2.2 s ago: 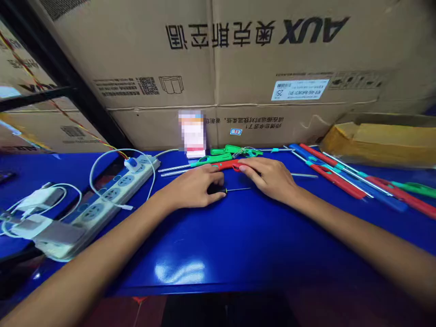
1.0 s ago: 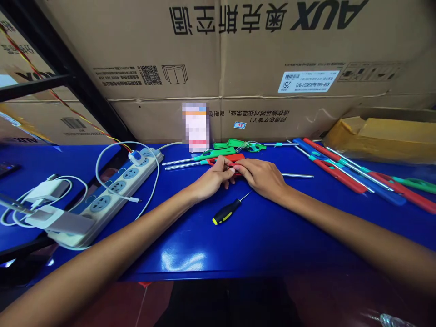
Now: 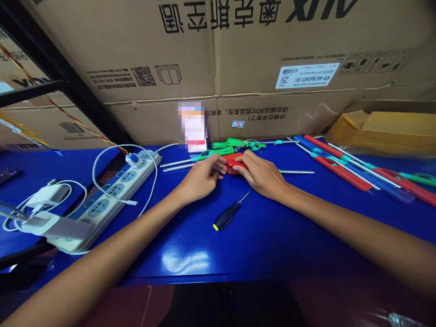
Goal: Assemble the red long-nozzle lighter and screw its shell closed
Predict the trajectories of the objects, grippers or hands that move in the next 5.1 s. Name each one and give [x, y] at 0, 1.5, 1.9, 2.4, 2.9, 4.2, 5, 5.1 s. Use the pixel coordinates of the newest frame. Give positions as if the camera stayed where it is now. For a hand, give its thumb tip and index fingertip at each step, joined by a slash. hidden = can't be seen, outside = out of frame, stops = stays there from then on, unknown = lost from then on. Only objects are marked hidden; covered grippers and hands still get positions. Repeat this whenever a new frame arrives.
red lighter shell half: [238, 164] [239, 164] [237, 162] [238, 156] [237, 155] [231, 163] stops
left hand: [215, 180]/[227, 167] [237, 171]/[237, 166] [233, 172]/[236, 169] [232, 170]/[235, 169] [233, 169]/[236, 168] [231, 170]/[234, 168] [227, 164]/[233, 165] [226, 164]/[233, 165]
right hand: [234, 167]/[237, 166] [238, 174]/[227, 161] [239, 171]/[226, 160] [239, 165]/[228, 158] [238, 163]/[229, 156] [249, 175]/[243, 165] [249, 169]/[250, 170] [249, 169]/[250, 170]

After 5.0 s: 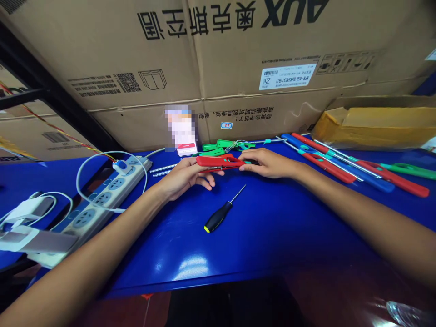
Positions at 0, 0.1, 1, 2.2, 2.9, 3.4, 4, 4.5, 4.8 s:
red long-nozzle lighter: [230, 165] [229, 165] [229, 164] [224, 182] [225, 184] [226, 185] [228, 185] [223, 179] [223, 180]
red lighter shell half: [219, 161] [219, 162] [219, 163] [223, 181] [224, 183] [225, 184] [226, 184] [220, 179] [220, 180]
small teal nozzle collar: [248, 163] [248, 162] [248, 163] hidden hidden hidden hidden [281, 139] [265, 157]
left hand: [216, 165]/[222, 166] [214, 165]/[222, 166] [210, 159]/[213, 161] [228, 185]/[221, 178] [230, 189]/[223, 179] [229, 190]/[221, 183] [229, 190]/[220, 185] [226, 186]/[219, 178] [225, 186]/[220, 178]
right hand: [239, 169]/[240, 170] [239, 169]/[240, 170] [239, 169]/[241, 167] [230, 182]/[234, 182] [233, 183]/[235, 181] [238, 180]/[237, 181] [242, 179]/[241, 181] [274, 146]/[280, 147] [264, 160]/[264, 160]

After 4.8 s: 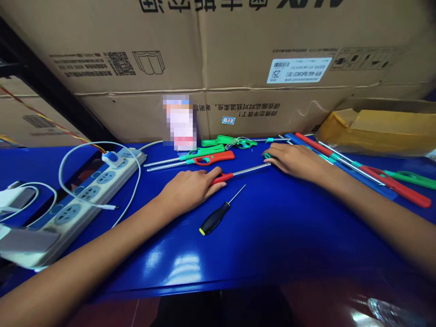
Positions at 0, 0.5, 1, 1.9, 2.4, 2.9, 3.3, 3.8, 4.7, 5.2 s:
red lighter shell half: [219, 179] [218, 179] [220, 182] [224, 185] [223, 184] [216, 182] [218, 183] [216, 183] [213, 178] [208, 180]
small teal nozzle collar: [267, 156] [268, 163] [267, 170] [246, 180] [256, 176] [265, 170] [264, 173] hidden hidden [262, 164]
left hand: [224, 186]/[218, 176] [223, 185]/[217, 176] [224, 188]/[220, 176] [231, 189]/[225, 176] [228, 188]/[222, 178] [223, 185]/[219, 175] [217, 188]/[216, 173] [218, 187]/[222, 174] [203, 186]/[205, 182] [196, 190]/[199, 183]
right hand: [266, 160]/[265, 160] [266, 169]/[265, 171] [262, 178]/[268, 179] [240, 187]/[244, 181] [250, 183]/[249, 180] [261, 178]/[258, 172] [256, 182]/[252, 172] [232, 184]/[233, 181] [236, 179]/[236, 174] [216, 184]/[211, 178]

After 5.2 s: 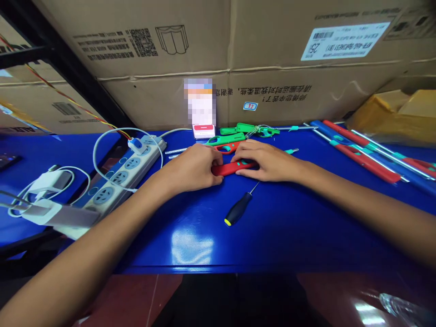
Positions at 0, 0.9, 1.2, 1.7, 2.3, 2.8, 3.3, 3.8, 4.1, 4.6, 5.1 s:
red long-nozzle lighter: [237, 167] [254, 160] [261, 154] [263, 153] [262, 154] [264, 152] [269, 147] [267, 148] [262, 151] [251, 158] [254, 162]
red lighter shell half: [229, 168] [245, 159] [254, 153] [257, 152] [257, 153] [259, 150] [267, 141] [264, 142] [259, 147] [250, 152] [273, 128]
black and yellow screwdriver: [242, 204] [227, 186] [211, 169] [207, 158] [208, 159] [211, 157] [224, 156] [215, 156] [211, 164] [197, 167] [197, 167]
small teal nozzle collar: [290, 152] [296, 151] [303, 148] [302, 146] [303, 146] [302, 147] [302, 148] [303, 149] [303, 150] [296, 152] hidden
left hand: [218, 177]/[220, 171] [232, 189]/[229, 190] [218, 169]/[215, 171] [216, 162]/[217, 165] [217, 164]/[217, 167] [223, 160]/[222, 165] [232, 162]/[232, 162] [222, 162]/[220, 163] [219, 169]/[221, 165] [240, 168]/[236, 162] [240, 169]/[239, 161]
right hand: [238, 172]/[232, 166] [243, 168]/[237, 160] [250, 161]/[246, 154] [252, 160]/[249, 153] [252, 160]/[248, 154] [250, 161]/[244, 151] [252, 152]/[250, 143] [251, 149]/[247, 142] [246, 156]/[243, 147] [239, 164]/[239, 153] [259, 131]/[255, 126]

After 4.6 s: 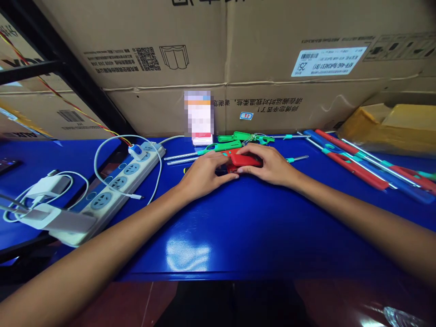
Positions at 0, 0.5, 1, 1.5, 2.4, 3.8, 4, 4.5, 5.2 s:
red long-nozzle lighter: [248, 165] [252, 169] [253, 168] [252, 170] [255, 182] [284, 205] [311, 216] [282, 189] [247, 177]
red lighter shell half: [245, 160] [262, 139] [276, 130] [264, 147] [267, 152] stops
small teal nozzle collar: [290, 160] hidden hidden hidden hidden [281, 166] [285, 172] [238, 184] [207, 179]
left hand: [238, 175]/[234, 169] [237, 176]/[237, 168] [238, 174]/[237, 167] [239, 178]/[237, 172] [245, 194]/[241, 186] [248, 193]/[248, 192] [249, 194]/[249, 193] [241, 192]/[241, 184] [217, 185]/[217, 177]
right hand: [237, 171]/[237, 160] [255, 140]/[251, 135] [276, 115]/[265, 119] [258, 157]/[257, 150] [266, 185]/[256, 175] [277, 218]/[285, 192] [327, 244]/[314, 213] [301, 197]/[286, 183] [262, 183]/[253, 172]

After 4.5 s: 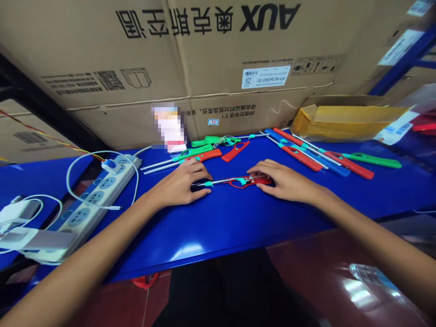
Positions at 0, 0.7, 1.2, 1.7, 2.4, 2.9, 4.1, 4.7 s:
red long-nozzle lighter: [244, 182] [216, 176] [216, 175] [216, 178] [217, 177] [217, 177] [215, 174] [214, 174]
small teal nozzle collar: [208, 183] [180, 183] hidden hidden hidden hidden [181, 181] hidden
left hand: [211, 190]/[212, 183] [190, 186]/[190, 180] [202, 179]/[206, 178] [202, 182]/[206, 181] [203, 181]/[206, 178] [202, 182]/[206, 180] [192, 174]/[198, 172] [180, 177]/[190, 175]
right hand: [259, 186]/[247, 176] [229, 179]/[221, 171] [227, 177]/[219, 170] [227, 179]/[219, 175] [227, 179]/[218, 172] [227, 180]/[218, 171] [232, 177]/[225, 171] [232, 176]/[225, 172]

